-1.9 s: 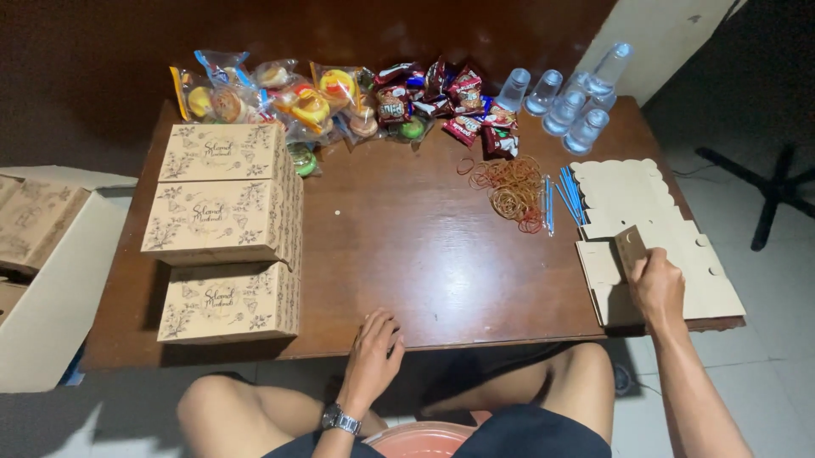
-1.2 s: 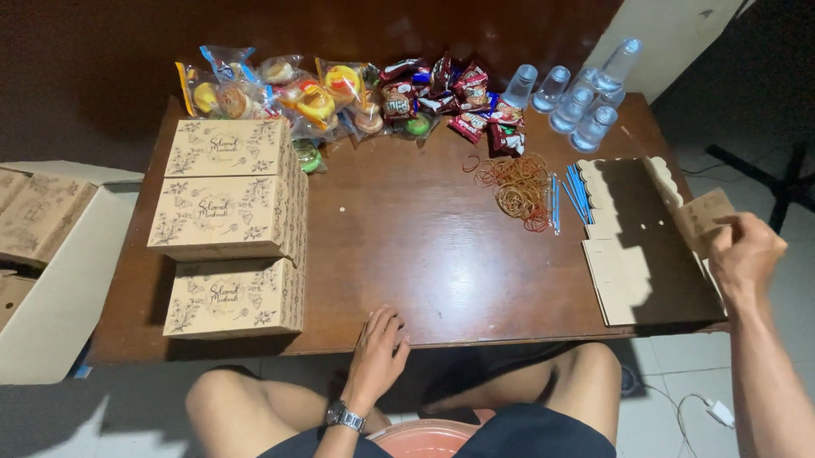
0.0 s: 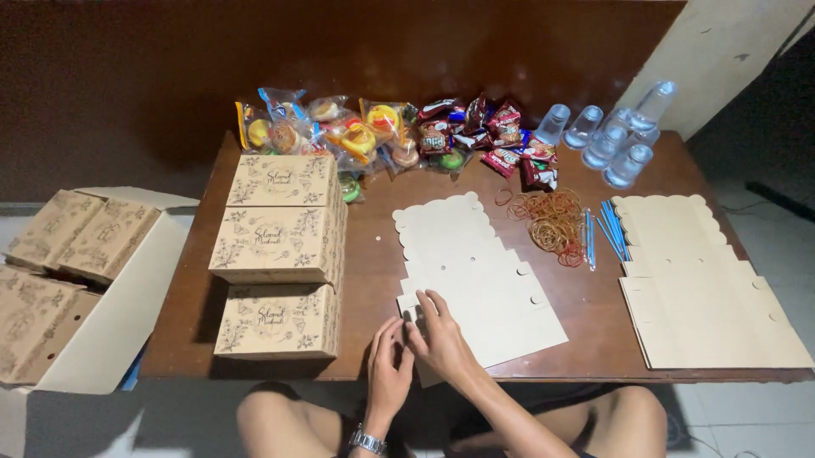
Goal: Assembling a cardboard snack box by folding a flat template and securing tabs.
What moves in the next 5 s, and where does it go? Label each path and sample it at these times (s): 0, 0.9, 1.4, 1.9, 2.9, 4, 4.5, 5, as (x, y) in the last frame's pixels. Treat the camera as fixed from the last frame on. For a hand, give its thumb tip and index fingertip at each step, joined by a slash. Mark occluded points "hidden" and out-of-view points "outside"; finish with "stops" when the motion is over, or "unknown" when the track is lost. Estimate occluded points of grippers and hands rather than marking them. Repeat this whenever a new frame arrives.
left hand: (407, 344)/(402, 321) (455, 369)/(447, 328) (450, 358)/(447, 324) (459, 374)/(451, 325) (417, 351)/(423, 330) (429, 327)/(435, 309) (473, 325)/(432, 306) (466, 327)/(430, 308)
right hand: (411, 324)/(417, 293) (490, 371)/(496, 320) (488, 372)/(495, 327) (495, 365)/(494, 334) (540, 350)/(540, 333) (524, 327)/(518, 313) (480, 325)/(517, 309) (490, 326)/(519, 310)

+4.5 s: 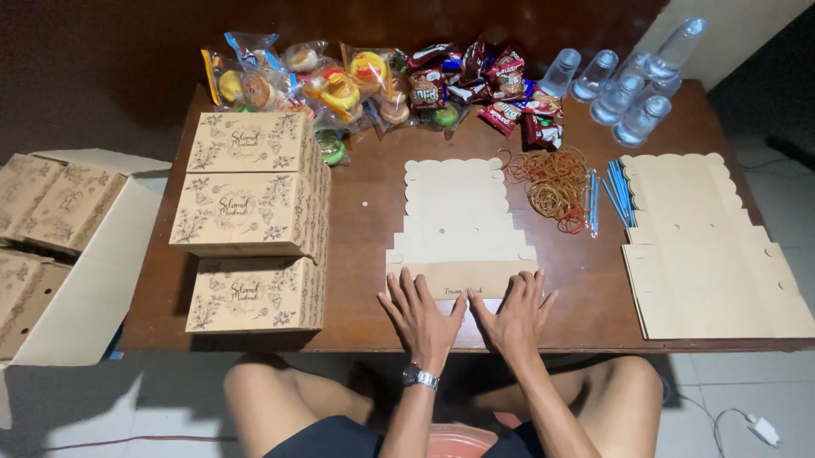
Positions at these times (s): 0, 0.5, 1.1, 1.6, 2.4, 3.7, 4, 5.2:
kraft cardboard snack box template: (458, 239) (459, 239) (458, 238) (463, 241) (463, 251) (460, 262) (460, 265) (460, 252)
left hand: (463, 297)/(421, 278) (456, 299)/(419, 280) (405, 299)/(395, 287) (373, 297)/(378, 287) (463, 321)/(464, 298) (452, 330)/(439, 277) (454, 333)/(436, 285) (393, 299)/(405, 282)
right hand: (471, 297)/(511, 280) (482, 298)/(513, 281) (514, 293)/(525, 284) (536, 289)/(543, 281) (487, 319)/(494, 286) (483, 333)/(487, 294) (485, 343)/(485, 296) (533, 291)/(526, 282)

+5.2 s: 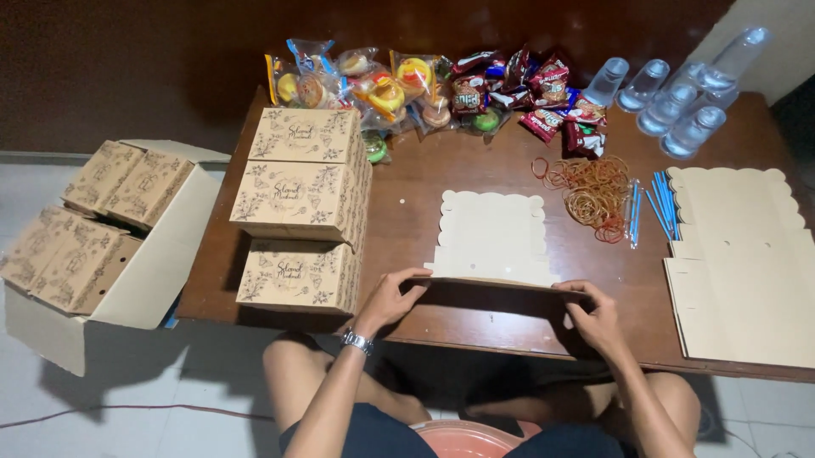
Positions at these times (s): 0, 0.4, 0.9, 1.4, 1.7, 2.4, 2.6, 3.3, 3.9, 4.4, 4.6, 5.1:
left hand: (424, 291)/(436, 276) (425, 275)/(418, 273) (426, 277)/(413, 252) (474, 281)/(473, 246) (481, 286)/(475, 252) (481, 285)/(473, 255) (481, 284)/(472, 255) (480, 279)/(472, 253) (477, 278)/(471, 253) (477, 276)/(472, 253) (476, 276)/(471, 254) (482, 281)/(472, 257)
right hand: (564, 297)/(557, 287) (563, 283)/(576, 270) (554, 282)/(581, 265) (553, 283)/(577, 263) (552, 282)/(576, 262) (547, 282)/(564, 265) (528, 280)/(543, 266) (483, 280)/(508, 253) (479, 279)/(508, 253) (511, 281)/(540, 256) (531, 284)/(563, 259) (554, 293)/(586, 263)

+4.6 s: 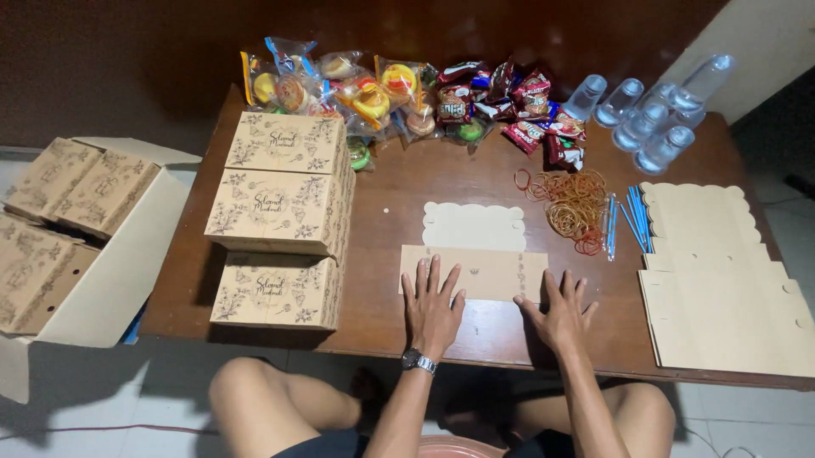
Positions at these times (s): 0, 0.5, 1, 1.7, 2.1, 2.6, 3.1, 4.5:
left hand: (464, 290)/(459, 266) (470, 295)/(459, 271) (495, 296)/(458, 264) (443, 297)/(445, 265) (431, 299)/(442, 267) (437, 268)/(441, 264) (457, 235)/(454, 229) (465, 222)/(473, 205)
right hand: (517, 297)/(547, 272) (538, 305)/(568, 275) (541, 308)/(572, 273) (545, 305)/(575, 273) (545, 305)/(575, 274) (513, 274)/(537, 245) (494, 259)/(483, 200) (501, 234)/(483, 205)

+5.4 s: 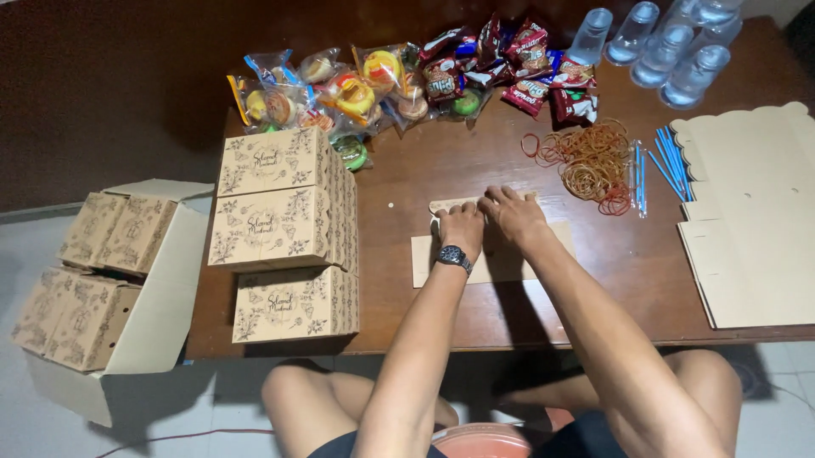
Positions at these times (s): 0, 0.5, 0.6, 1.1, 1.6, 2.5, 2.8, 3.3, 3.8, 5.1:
left hand: (470, 229)/(476, 217) (471, 231)/(481, 216) (471, 232)/(480, 217) (497, 220)/(504, 195) (497, 231)/(492, 202) (444, 236)/(431, 212) (442, 239)/(432, 212) (445, 237)/(431, 212) (445, 237)/(431, 214) (497, 281)/(480, 240)
right hand: (504, 226)/(481, 202) (505, 233)/(502, 196) (508, 235)/(515, 197) (520, 217)/(522, 199) (510, 239)/(527, 196) (498, 246)/(511, 193) (448, 240)/(443, 210) (502, 223)/(511, 201) (497, 209)/(500, 207) (498, 207)/(492, 198)

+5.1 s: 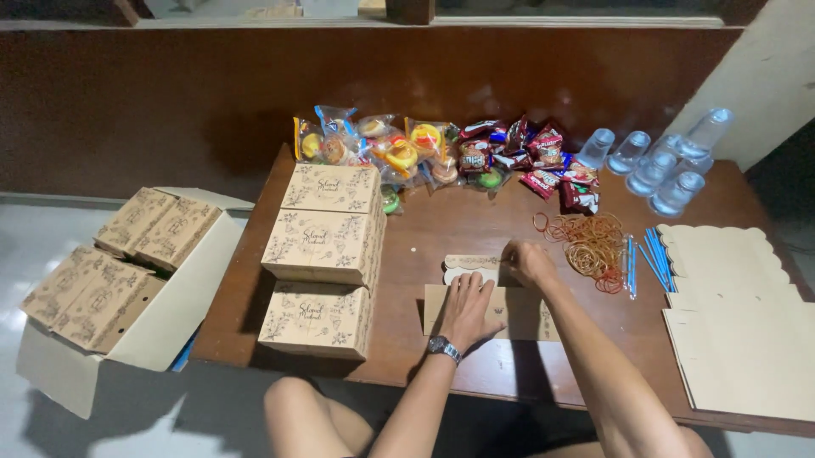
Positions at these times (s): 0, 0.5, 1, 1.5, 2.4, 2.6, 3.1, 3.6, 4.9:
kraft cardboard snack box template: (492, 299) (488, 321) (485, 339) (487, 338) (488, 334) stops
left hand: (503, 325)/(492, 286) (483, 388)/(486, 366) (480, 391)/(482, 363) (481, 383)/(482, 362) (475, 326)/(470, 291) (474, 325)/(468, 289) (482, 322)/(471, 293) (499, 321)/(498, 297) (460, 323)/(450, 294)
right hand: (506, 267)/(501, 258) (508, 253)/(504, 258) (502, 318)/(501, 308) (502, 351)/(495, 340) (452, 313)/(456, 288) (454, 312)/(462, 287) (500, 316)/(518, 293) (508, 318)/(521, 295) (447, 316)/(456, 292)

